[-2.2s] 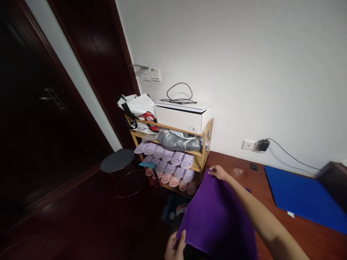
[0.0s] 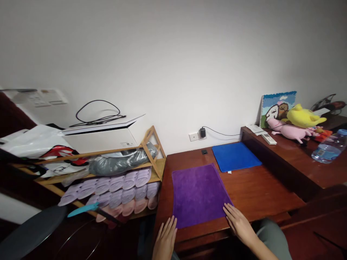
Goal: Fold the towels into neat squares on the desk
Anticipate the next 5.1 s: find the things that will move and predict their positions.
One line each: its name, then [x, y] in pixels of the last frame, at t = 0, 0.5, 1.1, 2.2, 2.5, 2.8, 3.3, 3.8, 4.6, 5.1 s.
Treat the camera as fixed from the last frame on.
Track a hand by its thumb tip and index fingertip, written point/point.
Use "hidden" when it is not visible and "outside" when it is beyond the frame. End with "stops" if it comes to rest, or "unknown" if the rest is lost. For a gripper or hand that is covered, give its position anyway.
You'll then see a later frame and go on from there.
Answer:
purple towel: [199, 194] [199, 195] [197, 201] [200, 202] [200, 202] [201, 203] [198, 199] [198, 198] [199, 200] [199, 203]
left hand: [173, 231]/[178, 218] [184, 215]/[185, 204] [194, 207]/[193, 197] [180, 209]/[177, 199] [193, 198]/[193, 190] [187, 198]/[184, 189] [196, 184]/[195, 177] [190, 180]/[189, 174] [183, 180]/[180, 174] [188, 198]/[187, 188]
right hand: [228, 218]/[221, 208] [223, 213]/[220, 200] [214, 199]/[211, 190] [218, 195]/[220, 185] [205, 193]/[206, 184] [213, 192]/[215, 183] [199, 182]/[200, 175] [202, 178]/[202, 171] [209, 174]/[211, 167] [208, 192]/[209, 183]

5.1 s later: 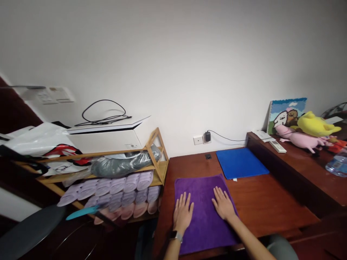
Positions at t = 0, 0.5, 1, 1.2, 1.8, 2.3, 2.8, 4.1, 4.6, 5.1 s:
left hand: [192, 205]/[190, 195] [202, 206]/[201, 195] [185, 208]/[182, 198] [202, 207]/[200, 196] [187, 211]/[183, 200] [203, 206]/[201, 196] [188, 210]/[185, 200] [201, 209]/[198, 197] [190, 212]/[187, 201] [198, 220]/[196, 207]
right hand: [213, 200]/[214, 190] [206, 206]/[207, 195] [224, 199]/[226, 189] [215, 204]/[216, 193] [223, 203]/[225, 193] [223, 202]/[225, 192] [223, 203]/[225, 193] [207, 206]/[208, 195] [224, 200]/[226, 191] [213, 214]/[213, 201]

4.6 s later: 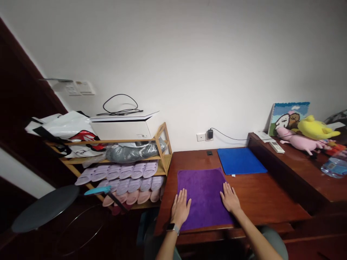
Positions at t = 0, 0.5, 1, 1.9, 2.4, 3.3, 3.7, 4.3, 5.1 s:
left hand: [189, 199]/[187, 189] [197, 206]/[195, 195] [192, 205]/[190, 196] [198, 203]/[196, 194] [193, 201]/[191, 192] [192, 196]/[190, 187] [192, 196]/[189, 187] [195, 180]/[193, 173] [190, 178]/[188, 173]
right hand: [221, 192]/[224, 184] [210, 202]/[211, 192] [222, 201]/[224, 192] [211, 199]/[212, 190] [217, 194]/[219, 187] [206, 186]/[207, 178] [218, 185]/[222, 178] [218, 184]/[221, 178] [213, 175]/[216, 169]

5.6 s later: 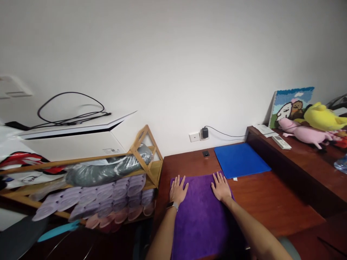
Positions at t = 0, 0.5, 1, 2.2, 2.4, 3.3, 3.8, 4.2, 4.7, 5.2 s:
left hand: [187, 183]/[184, 176] [179, 183]/[176, 176] [197, 191]/[194, 182] [190, 194]/[187, 185] [195, 197]/[192, 187] [203, 197]/[202, 187] [189, 209]/[187, 197] [201, 224]/[199, 209] [194, 230]/[190, 214] [204, 229]/[199, 212]

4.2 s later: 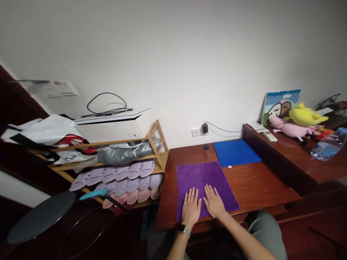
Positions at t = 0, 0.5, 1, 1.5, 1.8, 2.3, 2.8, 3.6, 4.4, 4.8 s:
left hand: [198, 198]/[197, 188] [192, 201]/[190, 190] [200, 201]/[197, 190] [197, 197]/[197, 190] [202, 197]/[201, 187] [188, 208]/[185, 196] [202, 203]/[200, 193] [197, 193]/[195, 185] [191, 192]/[190, 184] [193, 190]/[192, 182]
right hand: [204, 196]/[205, 185] [216, 197]/[218, 186] [216, 196]/[218, 186] [212, 198]/[214, 187] [210, 196]/[212, 185] [221, 202]/[223, 190] [209, 201]/[210, 190] [213, 190]/[214, 181] [215, 187]/[217, 179] [210, 187]/[211, 178]

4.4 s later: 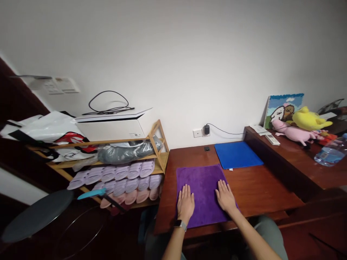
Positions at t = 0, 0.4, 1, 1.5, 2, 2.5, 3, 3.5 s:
left hand: [192, 194]/[190, 185] [194, 192]/[193, 183] [197, 187]/[196, 179] [195, 186]/[195, 178] [200, 182]/[200, 174] [190, 177]/[188, 171] [188, 173]/[187, 167] [188, 173]/[186, 167]
right hand: [216, 190]/[218, 182] [211, 189]/[213, 181] [201, 185]/[201, 177] [214, 176]/[217, 170] [204, 178]/[205, 171] [203, 177]/[205, 170] [210, 171]/[212, 165] [212, 171]/[214, 165]

